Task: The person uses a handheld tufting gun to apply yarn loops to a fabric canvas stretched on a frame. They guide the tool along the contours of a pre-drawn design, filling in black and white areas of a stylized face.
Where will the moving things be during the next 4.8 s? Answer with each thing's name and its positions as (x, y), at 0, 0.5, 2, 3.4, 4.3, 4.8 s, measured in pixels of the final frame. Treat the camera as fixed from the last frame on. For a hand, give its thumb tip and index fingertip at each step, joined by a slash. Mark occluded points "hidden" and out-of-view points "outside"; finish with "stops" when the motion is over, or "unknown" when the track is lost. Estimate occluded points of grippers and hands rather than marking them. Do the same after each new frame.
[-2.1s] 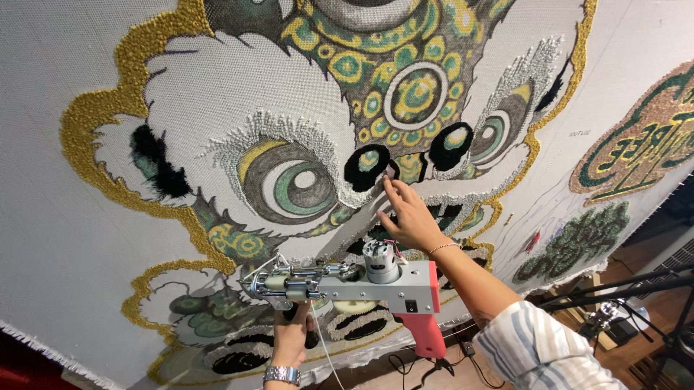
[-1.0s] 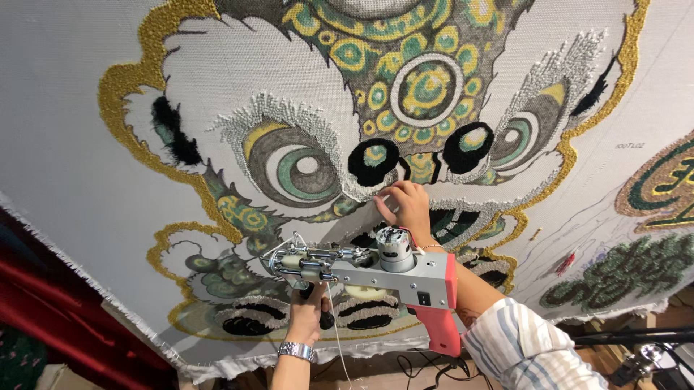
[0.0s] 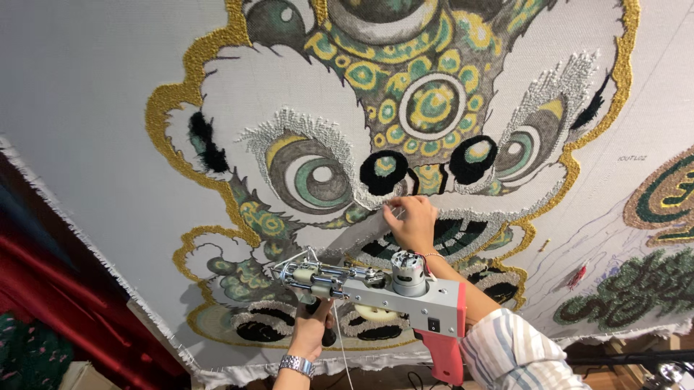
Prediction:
grey and pink tufting gun: (390, 301) (380, 302) (390, 307) (388, 314) (454, 284) (518, 302)
white yarn strand: (343, 349) (333, 346) (336, 359) (337, 365) (368, 356) (416, 359)
left hand: (331, 299)/(327, 302) (323, 298)/(318, 303) (329, 295)/(328, 299) (326, 303)/(323, 302) (377, 279)/(377, 281) (434, 295)/(426, 289)
right hand: (384, 210)/(391, 206) (389, 213)/(395, 212) (392, 224)/(398, 221) (381, 239)/(376, 212) (489, 334)/(472, 319) (549, 346)/(530, 342)

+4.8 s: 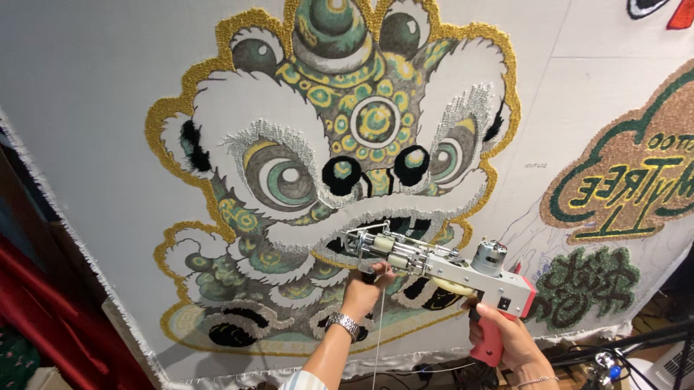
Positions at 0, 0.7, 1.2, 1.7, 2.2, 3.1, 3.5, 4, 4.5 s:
grey and pink tufting gun: (458, 274) (454, 256) (421, 211) (336, 211) (373, 249) (509, 265) (517, 263) (503, 251) (498, 245)
white yarn strand: (380, 330) (387, 337) (402, 283) (528, 313) (506, 250) (404, 345) (428, 318) (419, 297) (418, 292)
left hand: (393, 275)/(386, 271) (393, 271)/(399, 274) (356, 223)/(358, 229) (293, 234)/(298, 238) (322, 259)/(320, 266) (434, 260)/(431, 264) (438, 256)/(439, 260) (435, 245)/(436, 247) (430, 242)/(429, 249)
right hand: (482, 306)/(470, 307) (499, 301)/(467, 279) (452, 335)/(463, 333) (556, 206)/(554, 213) (514, 202)/(512, 199) (539, 296)/(512, 309) (543, 291)/(517, 302) (521, 280)/(507, 288) (513, 269)/(505, 274)

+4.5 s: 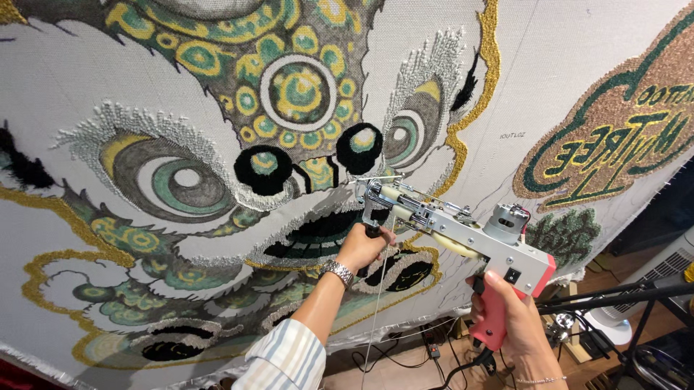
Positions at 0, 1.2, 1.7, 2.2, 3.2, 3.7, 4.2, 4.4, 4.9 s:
grey and pink tufting gun: (472, 238) (469, 234) (431, 222) (406, 221) (406, 223) (460, 228) (493, 245) (484, 241) (469, 233)
white yarn strand: (377, 303) (375, 303) (371, 293) (355, 279) (365, 275) (356, 298) (383, 310) (388, 303) (378, 303)
left hand: (390, 233)/(390, 241) (387, 238)/(391, 241) (379, 213)/(369, 219) (362, 200)/(352, 209) (362, 198)/(353, 206) (393, 217)/(394, 218) (405, 225)/(406, 229) (399, 228)/(402, 231) (394, 230)/(390, 240)
right hand: (491, 275)/(481, 277) (486, 271)/(475, 275) (435, 258)/(447, 247) (405, 254)/(416, 230) (405, 261)/(418, 240) (475, 272)/(461, 267) (513, 287)/(486, 283) (505, 283)/(478, 281) (489, 273)/(468, 276)

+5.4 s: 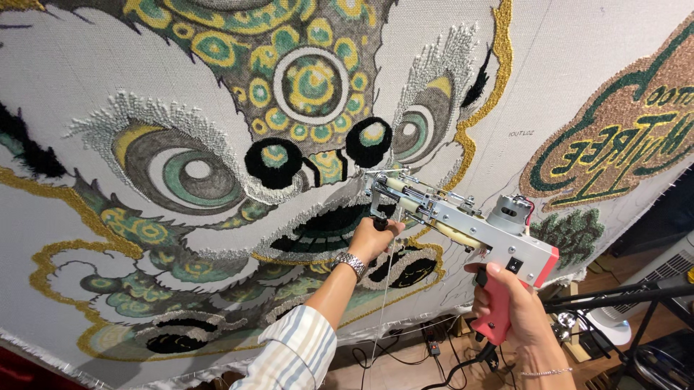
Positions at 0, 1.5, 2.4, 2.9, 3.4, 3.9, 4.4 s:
grey and pink tufting gun: (473, 229) (419, 216) (474, 226) (491, 228) (477, 226) (474, 221) (460, 215)
white yarn strand: (384, 298) (362, 270) (396, 284) (390, 297) (389, 297) stops
left hand: (403, 226)/(398, 231) (376, 192)/(364, 205) (404, 220)/(404, 214) (411, 226)/(408, 228) (404, 228)/(400, 231) (401, 229)/(398, 233) (400, 216)/(396, 218)
right hand: (493, 268)/(470, 271) (419, 248)/(431, 232) (494, 263)/(474, 262) (511, 271)/(482, 266) (498, 265)/(474, 266) (493, 261)/(469, 263) (471, 250)/(460, 252)

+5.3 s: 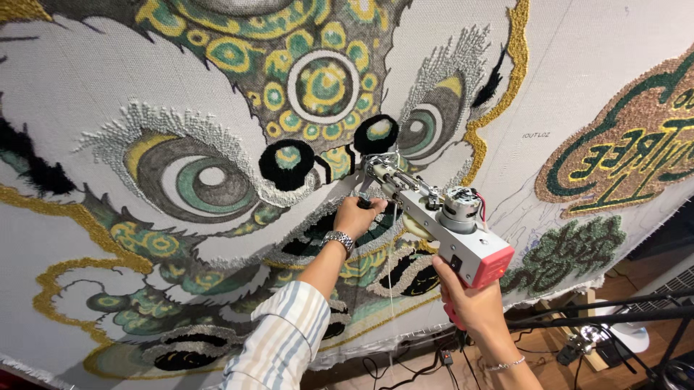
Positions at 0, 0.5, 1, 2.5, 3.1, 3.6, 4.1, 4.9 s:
grey and pink tufting gun: (440, 225) (443, 227) (486, 245) (488, 245) (491, 244) (474, 231) (441, 224) (446, 228)
white yarn strand: (391, 287) (386, 290) (399, 302) (394, 308) (400, 308) (395, 305) (385, 288) (382, 284)
left hand: (385, 205)/(376, 213) (389, 208)/(383, 208) (412, 228)/(413, 227) (409, 240)/(404, 244) (410, 239)/(403, 248) (407, 227)/(399, 230) (387, 209)/(379, 216) (388, 205)/(380, 213)
right hand: (435, 263)/(440, 270) (440, 263)/(447, 274) (504, 287)/(482, 279) (507, 285)/(482, 282) (509, 285)/(483, 281) (480, 270)/(473, 270) (437, 258)/(442, 270) (438, 261)/(442, 271)

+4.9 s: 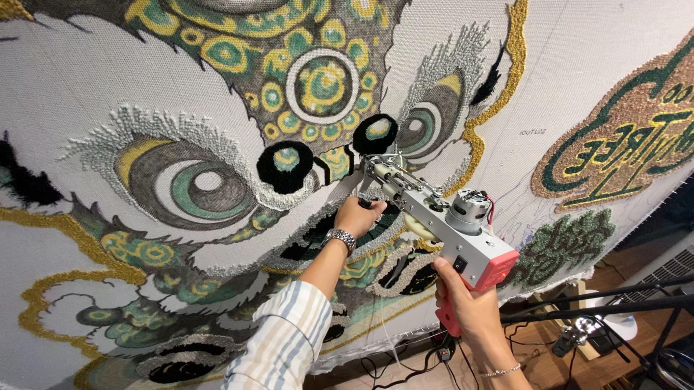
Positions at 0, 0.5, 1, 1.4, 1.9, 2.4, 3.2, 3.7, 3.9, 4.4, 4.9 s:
grey and pink tufting gun: (445, 229) (462, 234) (506, 248) (501, 246) (493, 243) (476, 230) (431, 232) (438, 233) (442, 232) (493, 245) (498, 244)
white yarn strand: (382, 287) (375, 297) (402, 314) (404, 316) (401, 316) (396, 310) (384, 286) (381, 287) (386, 288) (395, 305) (409, 314)
left hand: (385, 207)/(376, 215) (406, 217)/(396, 210) (418, 233)/(420, 237) (419, 234)/(417, 240) (414, 238)/(411, 241) (410, 225)/(405, 228) (389, 208)/(384, 213) (390, 208)/(385, 212) (393, 209)/(383, 218) (415, 231)/(414, 234) (418, 234)/(414, 238)
right hand: (438, 263)/(443, 273) (464, 272)/(461, 271) (528, 289)/(516, 299) (523, 291)/(498, 293) (516, 283)/(498, 291) (490, 270)/(475, 273) (432, 270)/(444, 255) (436, 268)/(442, 272) (440, 268)/(444, 273) (515, 285)/(488, 280) (525, 288)/(494, 286)

